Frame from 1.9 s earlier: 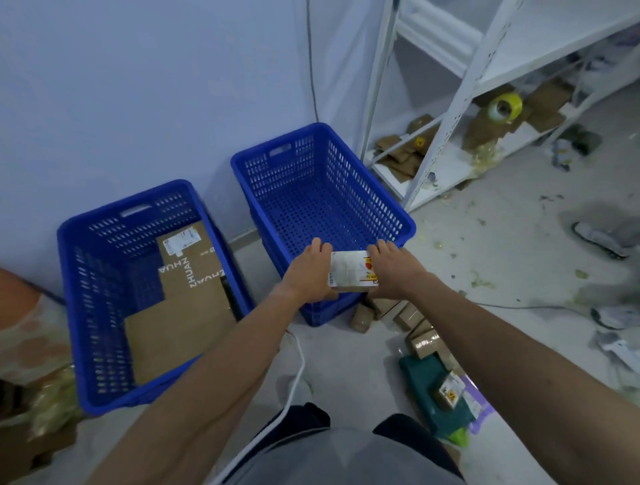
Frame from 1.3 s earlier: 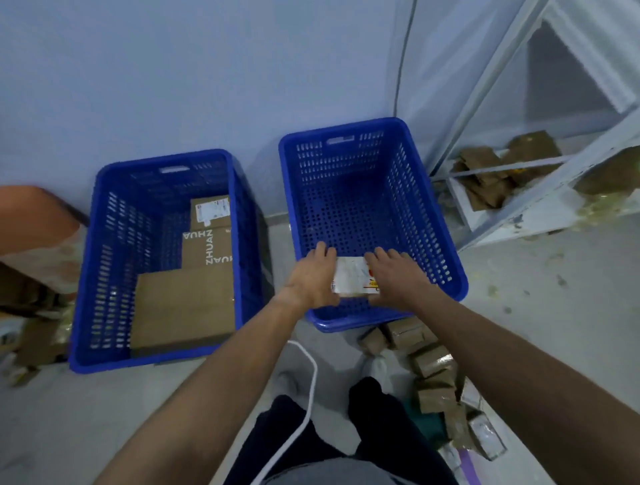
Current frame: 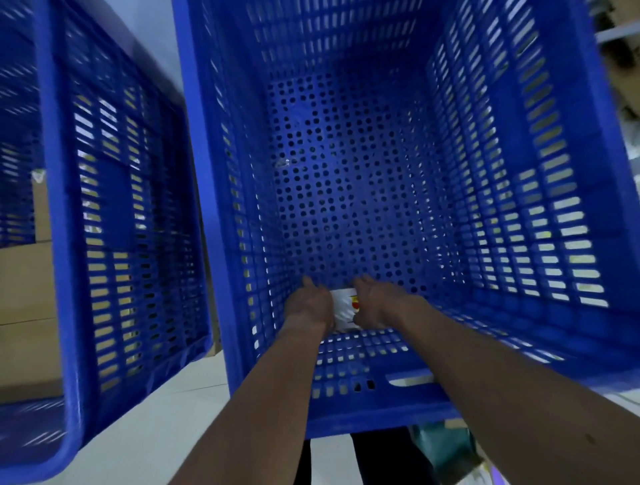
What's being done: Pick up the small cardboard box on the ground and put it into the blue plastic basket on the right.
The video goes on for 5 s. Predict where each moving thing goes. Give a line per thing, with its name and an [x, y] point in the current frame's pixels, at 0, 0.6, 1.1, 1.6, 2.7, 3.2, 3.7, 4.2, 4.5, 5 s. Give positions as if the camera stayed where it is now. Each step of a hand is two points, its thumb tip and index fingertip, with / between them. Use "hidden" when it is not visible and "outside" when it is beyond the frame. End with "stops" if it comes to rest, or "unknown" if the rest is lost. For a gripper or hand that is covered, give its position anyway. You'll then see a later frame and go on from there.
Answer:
small box with white and yellow label and black writing: [468, 484] [468, 484] [468, 484] [468, 484] [468, 484] [468, 484] outside outside outside outside
left hand: [325, 319]/[315, 286] [323, 325]/[313, 291] [329, 387]/[317, 320] outside/[427, 484] outside outside [466, 476]/outside outside outside outside
right hand: [354, 314]/[353, 280] [386, 333]/[398, 283] [557, 483]/[565, 372] outside outside outside outside outside outside unknown

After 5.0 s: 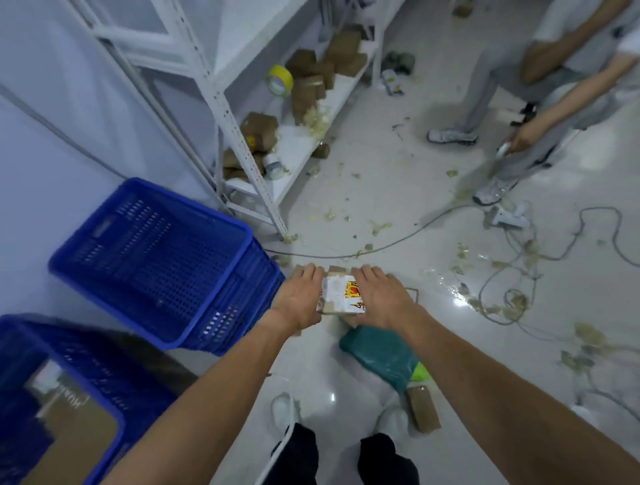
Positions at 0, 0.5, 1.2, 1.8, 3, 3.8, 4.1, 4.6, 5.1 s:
small box with white and yellow label and black writing: [341, 294] [190, 292] [101, 302] [146, 281] [203, 312] [199, 308] stops
left hand: [323, 314]/[321, 274] [175, 324]/[157, 281] [101, 335]/[68, 305] [147, 301]/[121, 284] [195, 328]/[188, 315] [172, 304]/[160, 291] [163, 292]/[151, 284] [190, 321]/[187, 309] [305, 370]/[306, 354]
right hand: [354, 318]/[354, 272] [206, 315]/[192, 266] [116, 309]/[87, 275] [160, 280]/[138, 261] [212, 306]/[200, 298] [195, 273]/[194, 260] [191, 264]/[198, 247] [249, 317]/[266, 296] [359, 423]/[384, 405]

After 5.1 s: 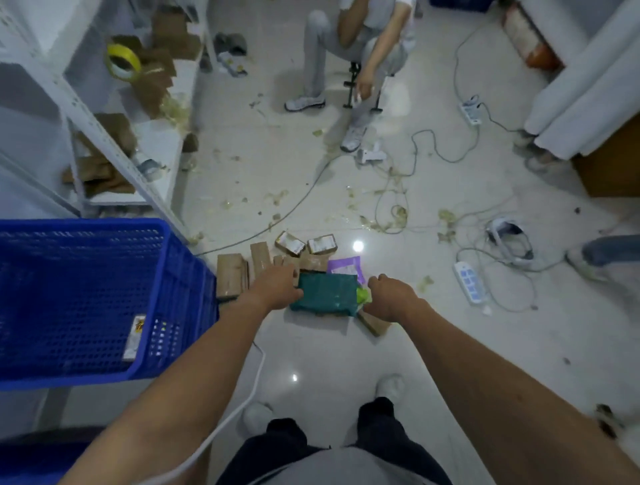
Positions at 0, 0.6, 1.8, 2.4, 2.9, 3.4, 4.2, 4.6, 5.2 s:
small plain brown cardboard box: [374, 321] [374, 321] [378, 322] [403, 305] [437, 269] [356, 250] [125, 298] [93, 273] [107, 289]
left hand: [301, 292]/[294, 283] [414, 297]/[407, 277] [365, 316]/[377, 307] [390, 309]/[397, 292] [428, 282]/[424, 251] [353, 278]/[332, 237] [130, 331]/[89, 308] [103, 292]/[62, 284] [113, 304]/[84, 304]
right hand: [359, 304]/[368, 287] [460, 321]/[468, 312] [379, 331]/[390, 318] [407, 318]/[417, 298] [452, 289]/[454, 256] [381, 266]/[367, 225] [155, 302]/[121, 264] [122, 269]/[78, 244] [127, 277]/[94, 271]

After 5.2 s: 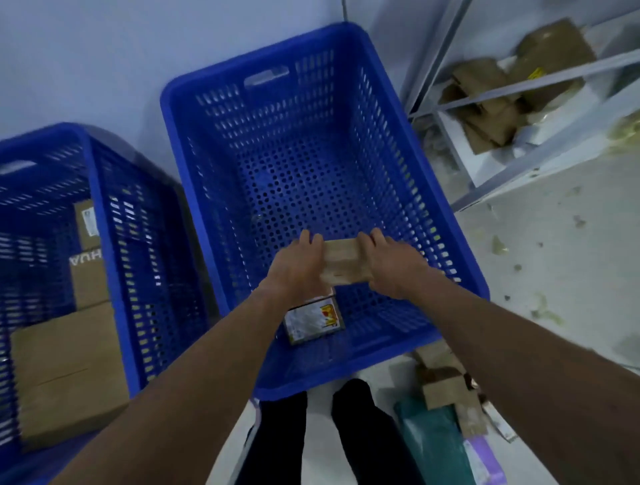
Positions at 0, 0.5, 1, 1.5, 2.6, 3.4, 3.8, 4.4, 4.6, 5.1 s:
small plain brown cardboard box: [344, 261] [296, 250] [298, 257] [290, 260] stops
left hand: [329, 281]/[317, 245] [286, 269]/[272, 238] [278, 265]/[275, 246] [278, 268]/[275, 250] [269, 417]/[257, 378] outside outside outside outside outside
right hand: [369, 276]/[361, 229] [319, 258]/[305, 224] [315, 267]/[308, 235] [312, 273]/[314, 237] [413, 442]/[426, 409] outside outside outside outside outside

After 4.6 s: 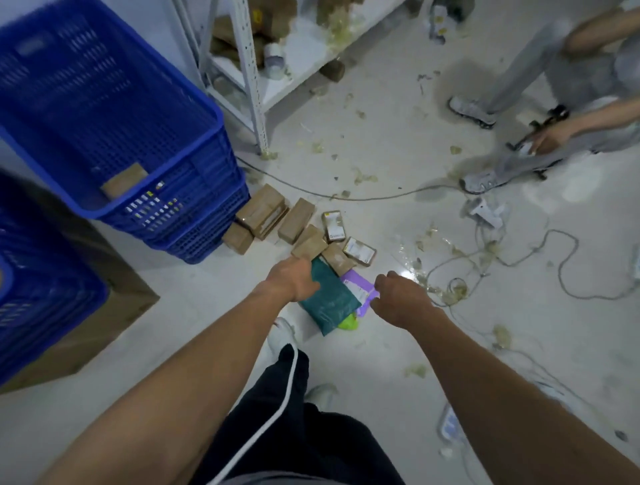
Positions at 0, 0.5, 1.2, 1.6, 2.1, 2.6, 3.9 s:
small taped brown cardboard box: [310, 247] [310, 247] [310, 250] [306, 250] [302, 241] [265, 223] [45, 106]
left hand: [316, 282]/[306, 267] [299, 265]/[289, 258] [310, 263]/[292, 250] [304, 263]/[294, 246] [299, 257]/[287, 237] [269, 250]/[240, 223] [40, 138]/outside
right hand: [372, 295]/[379, 283] [341, 259]/[343, 246] [325, 254]/[316, 234] [317, 254]/[306, 234] [317, 244]/[304, 219] [293, 221]/[259, 191] [66, 111]/[22, 61]

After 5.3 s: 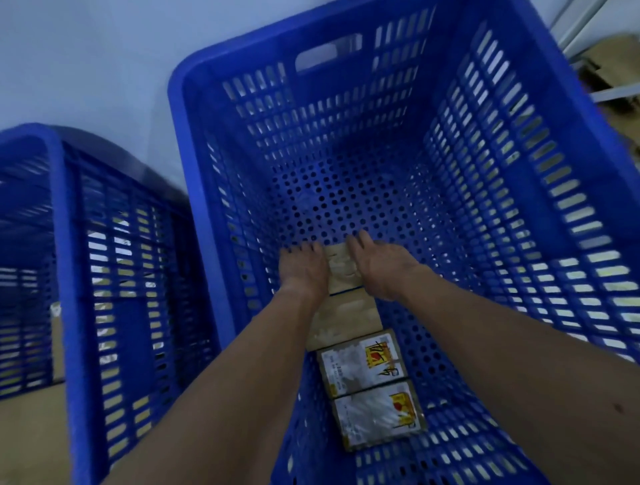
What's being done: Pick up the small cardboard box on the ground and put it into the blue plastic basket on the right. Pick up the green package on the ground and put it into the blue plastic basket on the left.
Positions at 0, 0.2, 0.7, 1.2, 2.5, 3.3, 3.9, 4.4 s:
left hand: [317, 281]/[310, 247] [312, 280]/[307, 253] [331, 290]/[318, 254] [384, 473]/[330, 347] unknown
right hand: [372, 271]/[352, 231] [368, 280]/[349, 239] [406, 282]/[392, 237] [547, 424]/[534, 349] unknown

